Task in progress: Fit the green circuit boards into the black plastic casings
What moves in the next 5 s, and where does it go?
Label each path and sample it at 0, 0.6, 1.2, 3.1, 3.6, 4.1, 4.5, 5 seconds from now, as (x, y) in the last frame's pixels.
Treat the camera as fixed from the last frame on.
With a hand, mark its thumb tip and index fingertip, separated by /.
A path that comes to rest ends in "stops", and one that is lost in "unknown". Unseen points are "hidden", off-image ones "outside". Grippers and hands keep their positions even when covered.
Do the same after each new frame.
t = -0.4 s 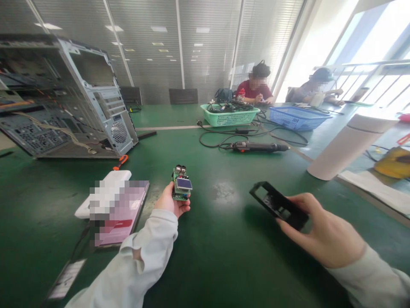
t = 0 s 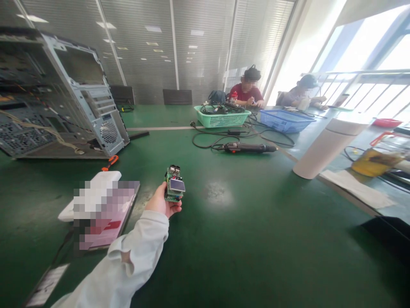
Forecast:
green circuit board with display: (174, 184) (195, 199) (207, 228) hidden hidden hidden hidden hidden
green circuit board with display: hidden hidden hidden hidden hidden (301, 211) (193, 204) (201, 190)
black plastic casing: hidden hidden hidden hidden hidden (303, 215) (195, 204) (203, 194)
left hand: (168, 183)/(181, 185) (190, 189)/(193, 200) (197, 195)/(205, 210) (187, 194)/(192, 189) (187, 194)/(192, 190) (187, 194)/(192, 190) (172, 184)/(181, 184) (181, 186)/(188, 179)

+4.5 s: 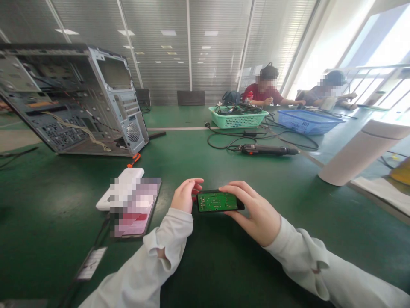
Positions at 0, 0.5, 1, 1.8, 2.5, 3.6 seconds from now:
green circuit board with display: (218, 202) (225, 188) (234, 201) (231, 191) (233, 194) (202, 185)
black plastic casing: (220, 202) (226, 193) (236, 199) (233, 193) (236, 207) (244, 192)
left hand: (195, 181)/(203, 182) (205, 183)/(211, 178) (221, 192)/(219, 190) (223, 200)/(217, 192) (223, 196)/(217, 196) (195, 180)/(209, 189)
right hand: (230, 207)/(222, 192) (232, 199)/(231, 180) (238, 187)/(237, 204) (243, 199)/(240, 176) (237, 199)/(234, 193) (244, 179)/(240, 191)

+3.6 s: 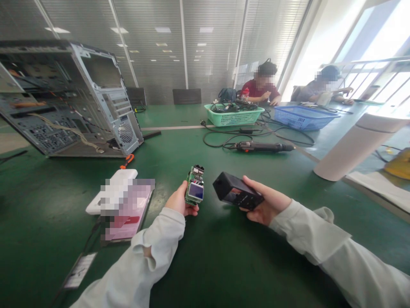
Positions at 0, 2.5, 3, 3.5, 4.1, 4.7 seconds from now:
green circuit board with display: (195, 185) (194, 184) (200, 186) (220, 207) (228, 228) (229, 195)
left hand: (188, 180)/(203, 189) (187, 181)/(203, 185) (194, 181)/(202, 192) (214, 195)/(217, 207) (221, 198)/(220, 211) (200, 181)/(208, 193)

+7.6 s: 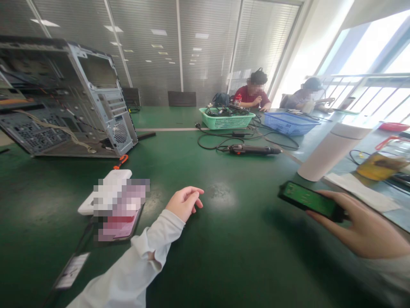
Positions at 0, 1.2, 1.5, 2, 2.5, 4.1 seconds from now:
green circuit board with display: hidden hidden (213, 202) (213, 190) (220, 191) (187, 183)
black plastic casing: hidden (220, 196) (215, 203) (216, 200) (221, 193) hidden
left hand: (199, 192)/(203, 194) (206, 191)/(204, 195) (194, 182)/(194, 206) (199, 185)/(203, 190) (209, 201)/(205, 195) (181, 183)/(195, 185)

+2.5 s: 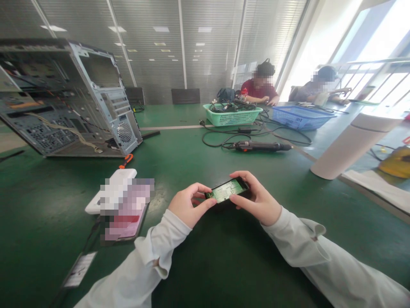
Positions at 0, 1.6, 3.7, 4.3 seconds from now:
green circuit board with display: (226, 191) (191, 182) (210, 196) (216, 203)
left hand: (215, 201)/(210, 194) (186, 182)/(200, 184) (204, 186)/(207, 199) (200, 182)/(207, 203)

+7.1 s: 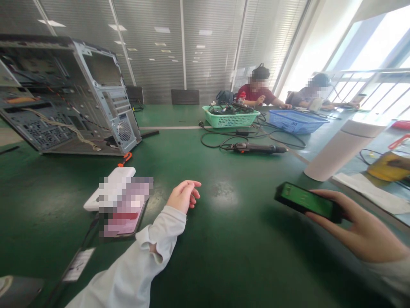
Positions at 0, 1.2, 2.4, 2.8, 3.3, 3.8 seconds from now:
green circuit board with display: (308, 200) hidden (222, 188) (221, 190) (217, 207) (196, 184)
black plastic casing: (308, 204) (221, 200) (229, 196) (231, 200) (233, 210) (232, 185)
left hand: (196, 184)/(200, 186) (207, 188)/(210, 191) (219, 203)/(210, 200) (217, 198)/(210, 201) (218, 200)/(218, 204) (189, 180)/(204, 187)
right hand: (311, 212)/(312, 194) (225, 189)/(232, 195) (233, 187)/(231, 180) (231, 184)/(229, 183) (227, 191)/(223, 189) (238, 180)/(230, 184)

